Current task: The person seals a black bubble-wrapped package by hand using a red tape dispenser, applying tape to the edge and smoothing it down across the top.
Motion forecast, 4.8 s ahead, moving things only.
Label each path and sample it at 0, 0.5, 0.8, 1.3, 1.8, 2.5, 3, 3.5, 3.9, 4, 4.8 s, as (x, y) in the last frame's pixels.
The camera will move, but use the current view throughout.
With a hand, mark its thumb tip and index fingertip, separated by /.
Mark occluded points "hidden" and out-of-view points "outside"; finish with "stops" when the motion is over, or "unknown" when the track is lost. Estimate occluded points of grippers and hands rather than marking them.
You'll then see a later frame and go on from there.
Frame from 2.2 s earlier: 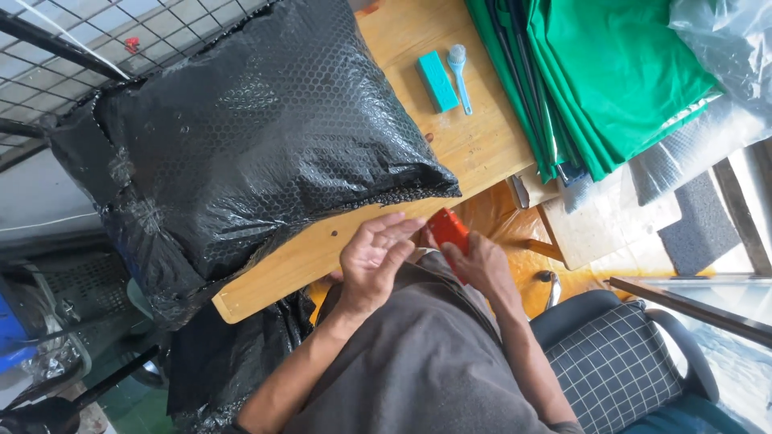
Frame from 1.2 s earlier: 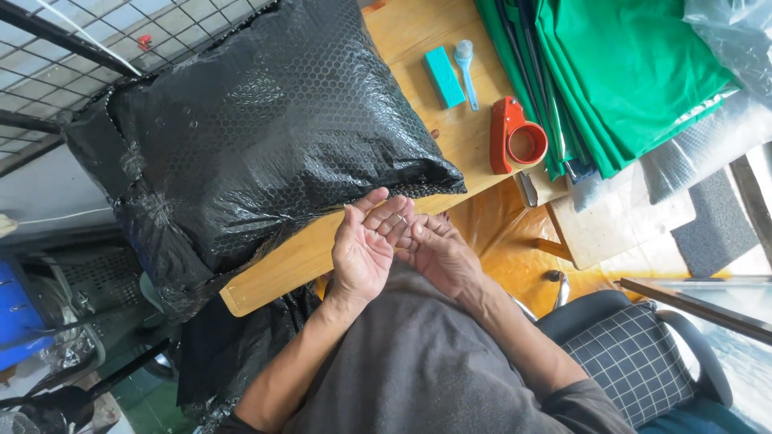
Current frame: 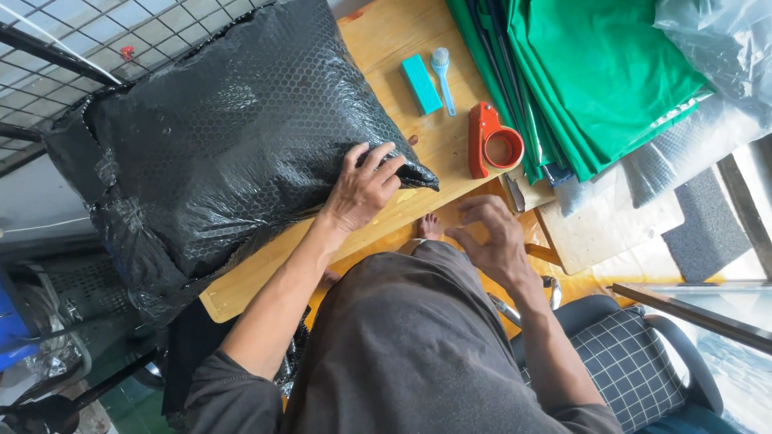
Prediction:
strip of clear tape: (456, 218) (423, 196) (436, 195) (428, 177) (431, 168) hidden hidden hidden hidden hidden hidden
left hand: (393, 175)/(390, 183) (392, 172)/(388, 171) (392, 172)/(388, 171) (396, 176)/(394, 169) (406, 167)/(396, 169) (407, 168)/(399, 169) (410, 186)/(398, 170) (402, 170)/(394, 169) (403, 172)/(396, 170) stops
right hand: (444, 231)/(462, 225) (415, 205)/(425, 202) (425, 202)/(444, 189) (421, 180)/(444, 166) (423, 177)/(452, 155) (410, 186)/(423, 181) (414, 176)/(424, 168) (415, 173)/(421, 160) (415, 166)/(443, 118) (421, 160)/(453, 115) (407, 177)/(408, 168)

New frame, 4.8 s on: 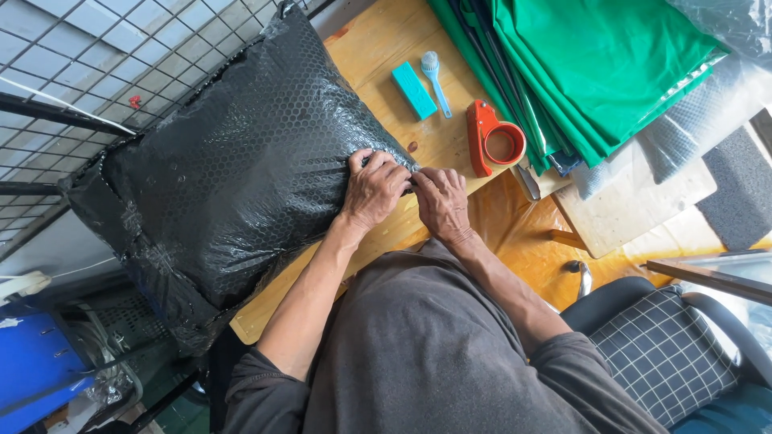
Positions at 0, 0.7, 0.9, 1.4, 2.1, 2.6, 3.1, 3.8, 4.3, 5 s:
left hand: (409, 182)/(406, 177) (406, 188)/(406, 156) (404, 188)/(407, 155) (407, 186)/(412, 165) (407, 180)/(415, 171) (411, 181)/(414, 169) (404, 185)/(413, 168) (403, 185)/(415, 166) (399, 186)/(411, 163) (394, 189)/(411, 162)

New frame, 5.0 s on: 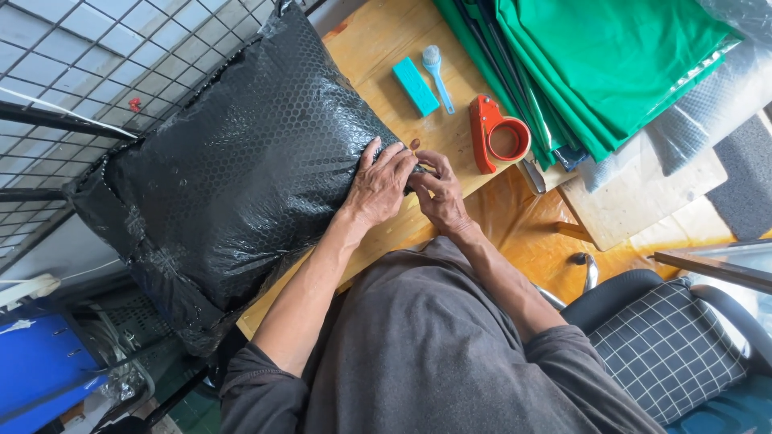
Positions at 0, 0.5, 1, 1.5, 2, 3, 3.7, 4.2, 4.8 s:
black bubble-wrapped package: (239, 175) (235, 172) (235, 173) (240, 176) (233, 187) (220, 196) (216, 207) (208, 206) (207, 203)
left hand: (397, 188)/(413, 161) (400, 187)/(415, 166) (401, 173)/(408, 155) (343, 224)/(334, 217) (345, 218)/(339, 212) (180, 260)/(161, 269) (160, 289)/(131, 286) (198, 249)/(149, 235) (198, 247)/(147, 233)
right hand: (411, 181)/(408, 181) (411, 183)/(413, 171) (421, 196)/(426, 167) (385, 193)/(394, 177) (371, 201)/(382, 187) (367, 166)/(377, 126) (275, 176)/(288, 118) (258, 156)/(274, 97) (265, 139)/(288, 84)

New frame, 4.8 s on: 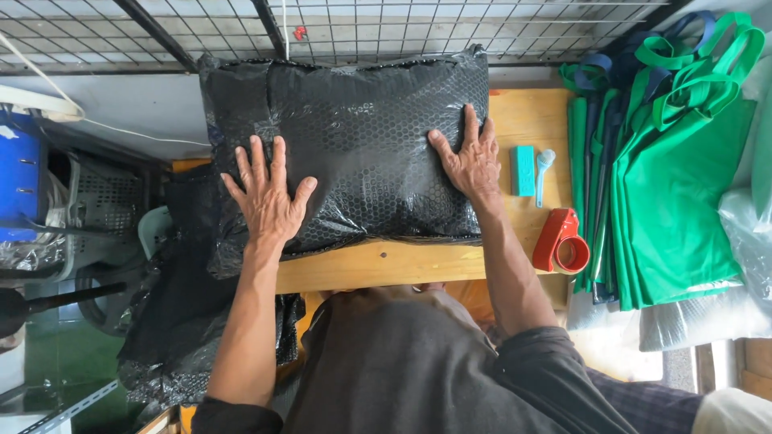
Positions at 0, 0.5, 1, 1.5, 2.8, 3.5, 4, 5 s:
black bubble-wrapped package: (346, 151) (346, 149) (342, 144) (343, 146) (346, 149) (349, 153) (364, 143) (382, 146)
left hand: (314, 180)/(279, 140) (315, 124)/(275, 86) (314, 122)/(276, 85) (335, 103)/(305, 70) (376, 185)/(342, 130) (190, 135)/(199, 145) (176, 167)/(199, 138) (368, 206)/(317, 139)
right hand: (431, 135)/(468, 108) (365, 128)/(387, 83) (409, 68)/(437, 58) (391, 85)/(411, 63) (404, 166)/(450, 126) (505, 105)/(491, 127) (601, 151)/(527, 137) (414, 186)/(451, 129)

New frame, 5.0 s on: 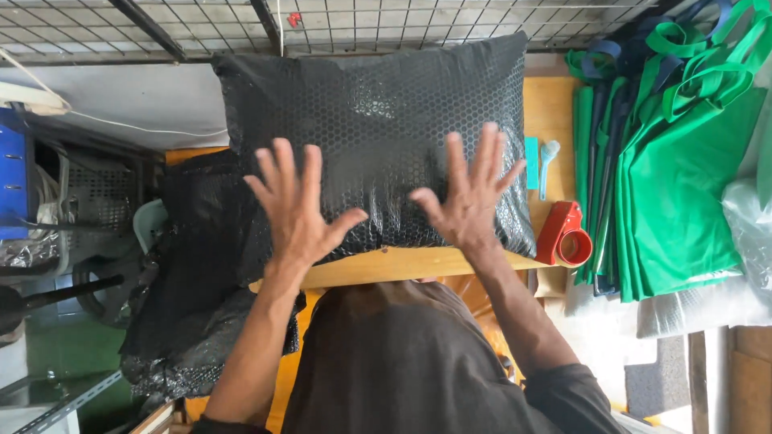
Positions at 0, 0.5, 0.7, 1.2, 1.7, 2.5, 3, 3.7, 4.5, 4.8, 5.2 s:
black bubble-wrapped package: (380, 151) (378, 148) (377, 150) (378, 151) (374, 150) (377, 156) (376, 160) (374, 169) (371, 180) (370, 173) (380, 176)
left hand: (366, 213)/(313, 145) (355, 161)/(320, 107) (367, 120)/(344, 75) (316, 99)/(291, 65) (300, 97)/(260, 77) (315, 194)/(260, 162) (280, 182)/(234, 166) (263, 189)/(237, 194) (260, 236)/(235, 237) (260, 240)/(235, 243) (263, 213)/(241, 222)
right hand: (414, 191)/(451, 131) (387, 165)/(417, 111) (358, 137)/(371, 81) (308, 105)/(321, 67) (469, 77)/(500, 60) (453, 159)/(498, 123) (468, 152)/(517, 125) (502, 151)/(516, 154) (498, 137)/(498, 140) (496, 135)/(496, 137) (495, 145)/(506, 156)

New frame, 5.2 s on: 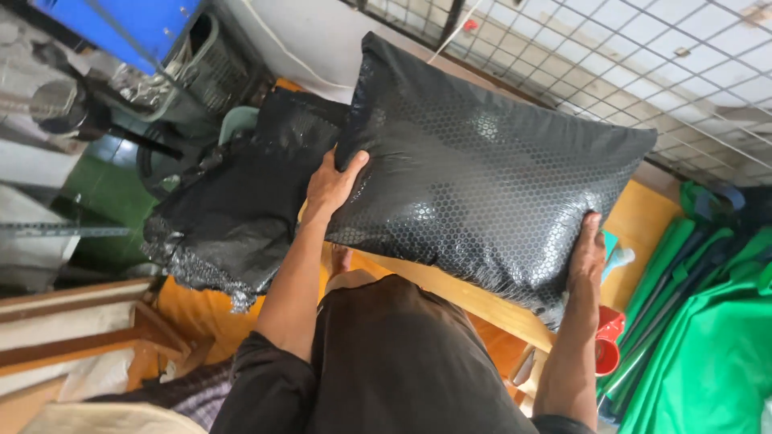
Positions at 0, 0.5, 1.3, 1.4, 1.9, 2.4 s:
black bubble-wrapped package: (476, 181) (484, 175) (477, 178) (474, 180) (489, 176) (491, 187)
left hand: (366, 151)/(336, 151) (378, 136)/(347, 93) (379, 135)/(347, 113) (376, 137)/(349, 123) (460, 173)/(459, 122) (444, 161)/(439, 110)
right hand: (594, 213)/(591, 232) (565, 235)/(631, 242) (570, 252)/(603, 253) (574, 251)/(597, 253) (535, 198)/(587, 185) (545, 204)/(598, 199)

